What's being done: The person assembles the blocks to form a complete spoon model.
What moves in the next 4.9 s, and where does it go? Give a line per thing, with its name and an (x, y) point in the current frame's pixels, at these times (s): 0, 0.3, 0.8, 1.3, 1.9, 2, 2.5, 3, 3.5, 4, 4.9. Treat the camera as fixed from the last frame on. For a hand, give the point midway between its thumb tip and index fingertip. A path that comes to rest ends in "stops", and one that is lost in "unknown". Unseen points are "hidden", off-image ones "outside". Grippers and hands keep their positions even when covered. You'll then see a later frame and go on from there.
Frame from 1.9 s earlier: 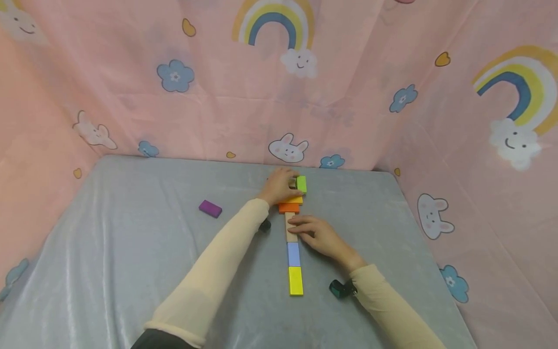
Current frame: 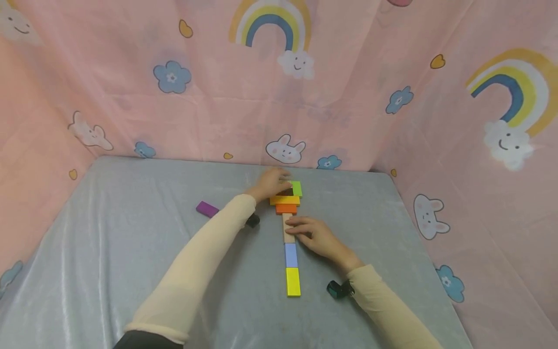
purple block: (208, 209) (208, 209) (208, 209) (208, 209) (208, 209) (208, 209) (208, 209) (210, 209) (212, 206) (220, 199) (241, 182)
left hand: (299, 180) (284, 177) (247, 187) (213, 204) (211, 205) (212, 204) (212, 206) (213, 205) (215, 203) (223, 196) (243, 181)

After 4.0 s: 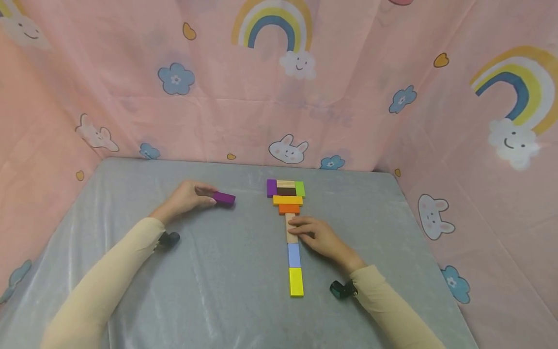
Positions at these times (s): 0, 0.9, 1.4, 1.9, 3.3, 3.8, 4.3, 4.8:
purple block: (223, 199) (244, 182) (255, 173) (269, 169) (286, 174) stops
left hand: (226, 196) (246, 181) (257, 173) (271, 168) (287, 172) stops

